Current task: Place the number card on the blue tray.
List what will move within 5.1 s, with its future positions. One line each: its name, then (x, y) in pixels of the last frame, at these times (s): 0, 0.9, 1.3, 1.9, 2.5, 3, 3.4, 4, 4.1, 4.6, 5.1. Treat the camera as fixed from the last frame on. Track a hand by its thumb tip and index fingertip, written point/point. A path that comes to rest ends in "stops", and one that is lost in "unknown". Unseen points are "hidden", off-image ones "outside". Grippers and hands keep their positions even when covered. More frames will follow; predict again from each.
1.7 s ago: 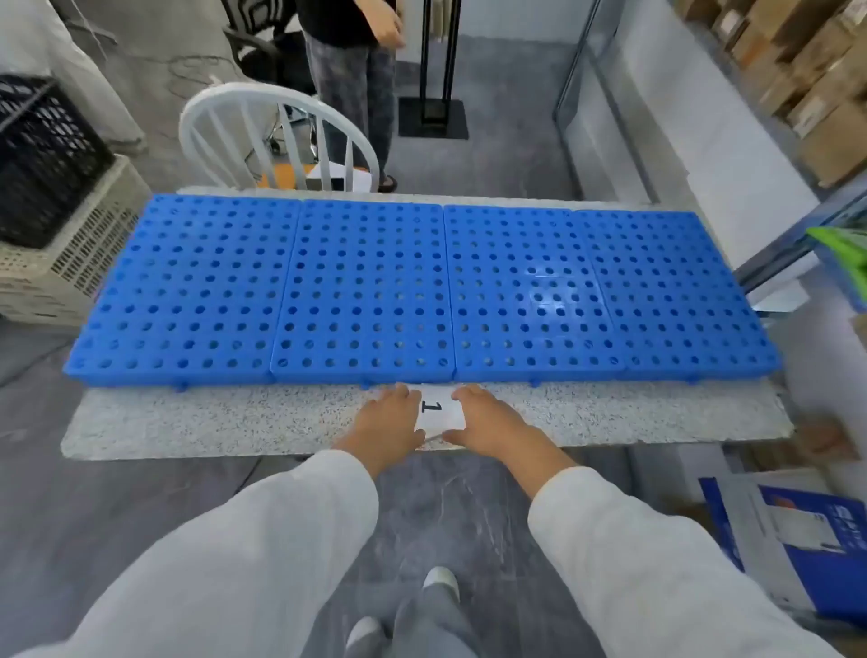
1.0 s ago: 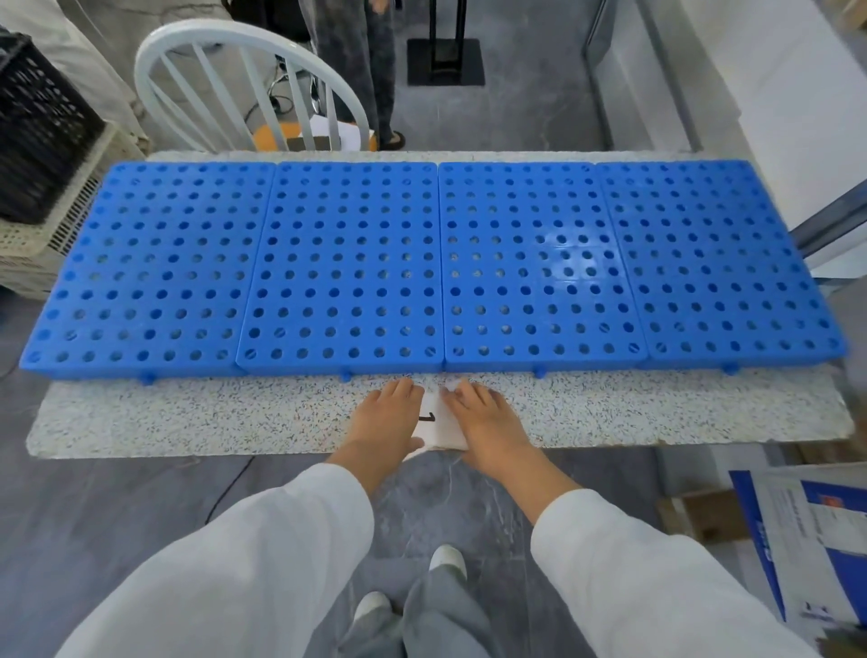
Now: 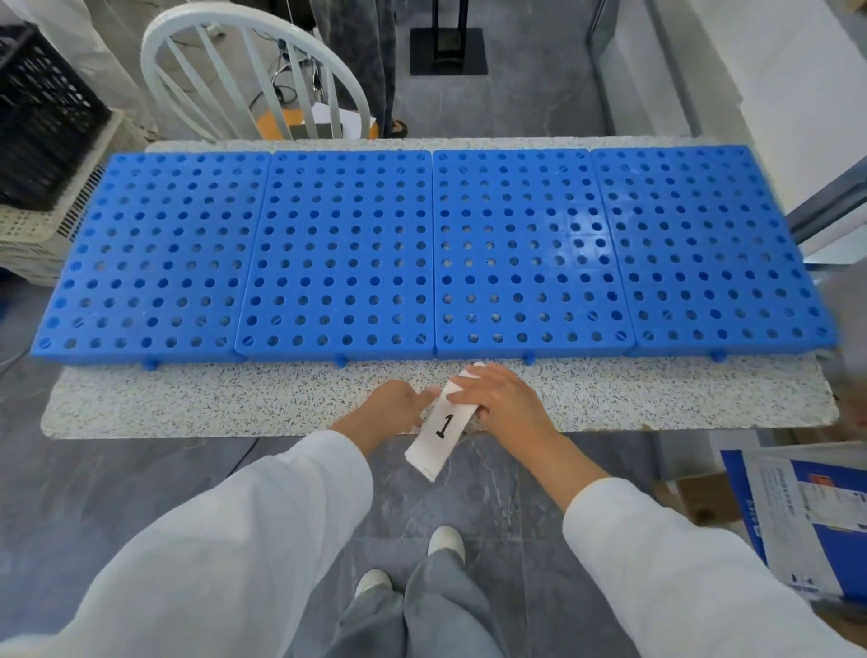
white number card 1: (443, 426) (420, 250) (343, 226) (183, 201) (136, 285) (142, 298) hidden hidden hidden (146, 286) (146, 286)
white number card 2: hidden hidden hidden (250, 163) (228, 198) (225, 210) (234, 211) (275, 210) (293, 226) (316, 266) (321, 249)
white number card 3: hidden hidden hidden hidden hidden hidden hidden (277, 188) (301, 197) (324, 227) (371, 221)
left hand: (437, 385)/(418, 417) (401, 223)/(407, 242) (315, 196)/(304, 210) (158, 176)/(154, 191) (119, 266)/(111, 277) (115, 269)/(105, 277) (166, 170)/(172, 168) (232, 160)/(195, 179) (237, 180)/(227, 201) (284, 228)/(294, 224) (294, 216)/(295, 224)
right hand: (479, 406)/(449, 394) (448, 229)/(433, 256) (369, 199)/(370, 216) (233, 170)/(231, 175) (210, 195)/(216, 206) (205, 209)/(210, 219) (226, 206)/(241, 224) (273, 211)/(301, 219) (298, 214)/(322, 223) (320, 244)/(339, 246) (381, 216)/(396, 231)

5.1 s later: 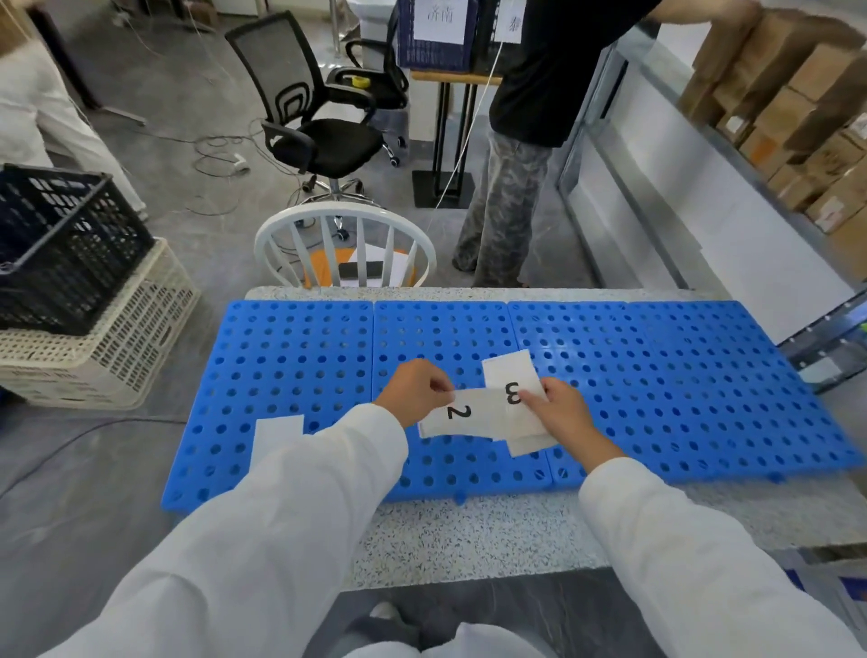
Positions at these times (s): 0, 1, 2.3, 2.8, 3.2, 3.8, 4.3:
white number card 2: (458, 412) (467, 446) (473, 433) stops
white number card 3: (513, 393) (548, 391) (579, 345) (654, 381) (653, 440) (718, 454) (718, 454)
white number card 4: (531, 440) (558, 443) (614, 392) (721, 413) (755, 442) (758, 448) (760, 364)
left hand: (451, 392)/(449, 397) (450, 451)/(436, 454) (538, 356)/(533, 362) (620, 403)/(615, 408) (625, 460)/(628, 468) (686, 393)/(671, 402) (727, 354)/(722, 359)
right hand: (520, 388)/(527, 397) (554, 390)/(553, 404) (620, 367)/(639, 395) (724, 392)/(749, 415) (759, 420)/(758, 443) (740, 421)/(766, 439) (803, 369)/(810, 358)

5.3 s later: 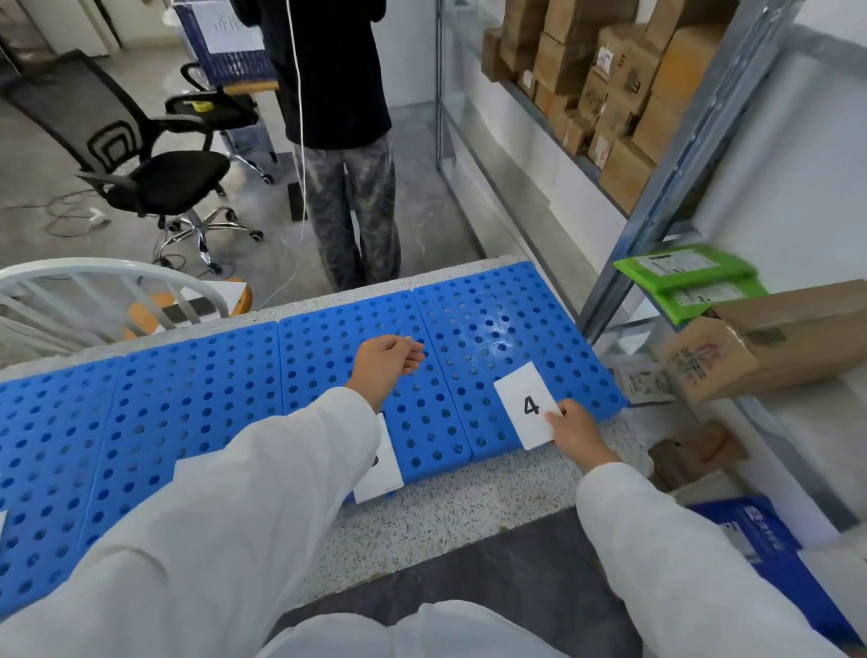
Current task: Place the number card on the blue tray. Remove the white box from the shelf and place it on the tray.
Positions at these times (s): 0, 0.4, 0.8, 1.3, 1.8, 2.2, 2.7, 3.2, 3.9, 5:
white Huawei box: hidden hidden outside outside outside outside outside outside outside (233, 257)
left hand: (407, 338)/(420, 348) (407, 350)/(421, 361) (464, 310)/(462, 325) (654, 115)/(646, 110) (837, 69)/outside outside outside outside outside outside
right hand: (550, 413)/(553, 421) (553, 420)/(558, 417) (551, 344)/(563, 322) (767, 175)/(826, 154) outside outside outside outside outside (290, 312)/(359, 200)

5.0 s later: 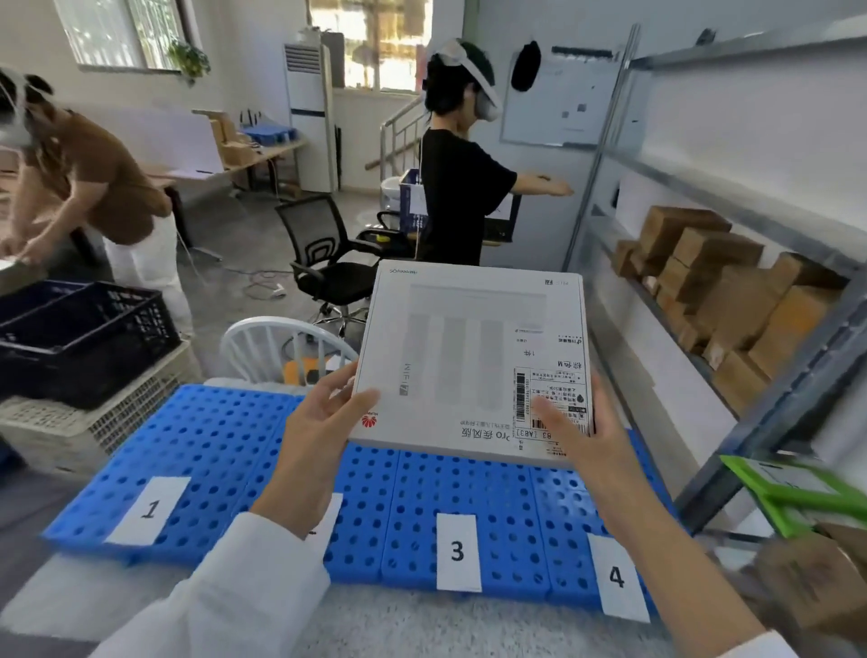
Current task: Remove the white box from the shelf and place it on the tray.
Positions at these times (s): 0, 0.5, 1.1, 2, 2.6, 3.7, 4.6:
white Huawei box: (474, 360) (322, 331) (198, 326) (216, 396) (218, 405) hidden hidden
left hand: (378, 392)/(370, 361) (231, 354)/(229, 333) (117, 345)/(119, 331) (154, 401)/(156, 391) (157, 406)/(161, 398) (464, 376)/(495, 358) unknown
right hand: (531, 398)/(566, 352) (354, 356)/(392, 317) (218, 337)/(256, 310) (228, 404)/(264, 390) (233, 412)/(268, 403) (488, 409)/(525, 394) unknown

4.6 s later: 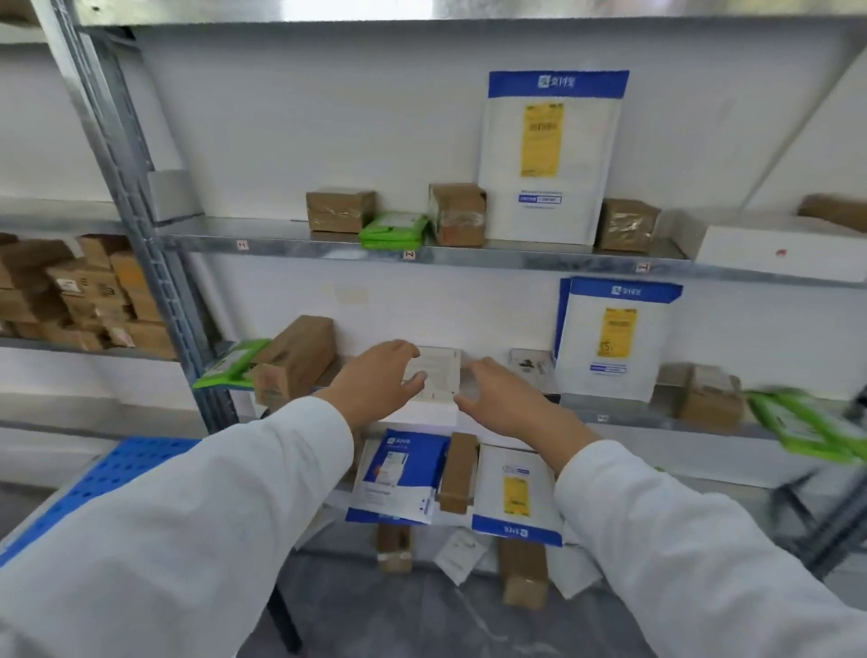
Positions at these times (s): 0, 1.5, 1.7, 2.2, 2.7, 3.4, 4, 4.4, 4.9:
white Huawei box: (772, 244) (772, 244) (772, 244) (772, 244) (760, 248) (745, 254) (745, 231) (670, 257) (503, 380)
left hand: (427, 366)/(421, 345) (602, 272)/(607, 263) (653, 250)/(650, 250) (752, 215)/(747, 204) (737, 213)/(721, 207) (721, 211)/(719, 224) (734, 202)/(729, 206) (677, 241)/(665, 233) (502, 406)/(472, 391)
right hand: (449, 394)/(458, 365) (617, 279)/(634, 262) (694, 270)/(717, 252) (850, 231)/outside (833, 227)/(846, 229) (808, 218)/(804, 248) (844, 207)/(840, 208) (770, 242)/(757, 228) (582, 354)/(573, 321)

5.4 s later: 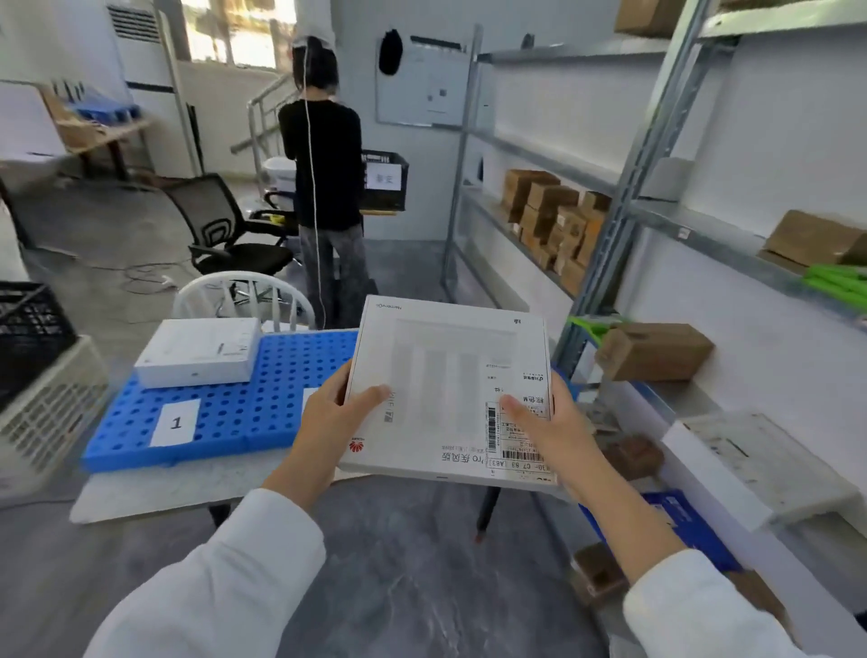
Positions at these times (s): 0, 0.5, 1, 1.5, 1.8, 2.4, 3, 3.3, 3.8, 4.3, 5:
white Huawei box: (451, 389) (305, 376) (292, 318) (274, 294) (241, 286) (188, 288) (181, 309) (182, 315) (185, 317) (184, 308) hidden
left hand: (387, 386)/(381, 362) (244, 384)/(233, 363) (242, 324)/(234, 315) (228, 299)/(219, 285) (198, 291)/(193, 277) (150, 290)/(147, 279) (145, 307)/(146, 301) (147, 314)/(148, 311) (152, 316)/(152, 315) (173, 302)/(173, 287) (431, 280)/(449, 266)
right hand: (500, 393)/(522, 364) (350, 369)/(374, 340) (329, 312)/(344, 295) (307, 291)/(321, 276) (276, 284)/(292, 271) (221, 288)/(238, 278) (209, 308)/(232, 302) (210, 314)/(232, 311) (213, 315)/(237, 313) (228, 298)/(246, 285) (450, 298)/(464, 282)

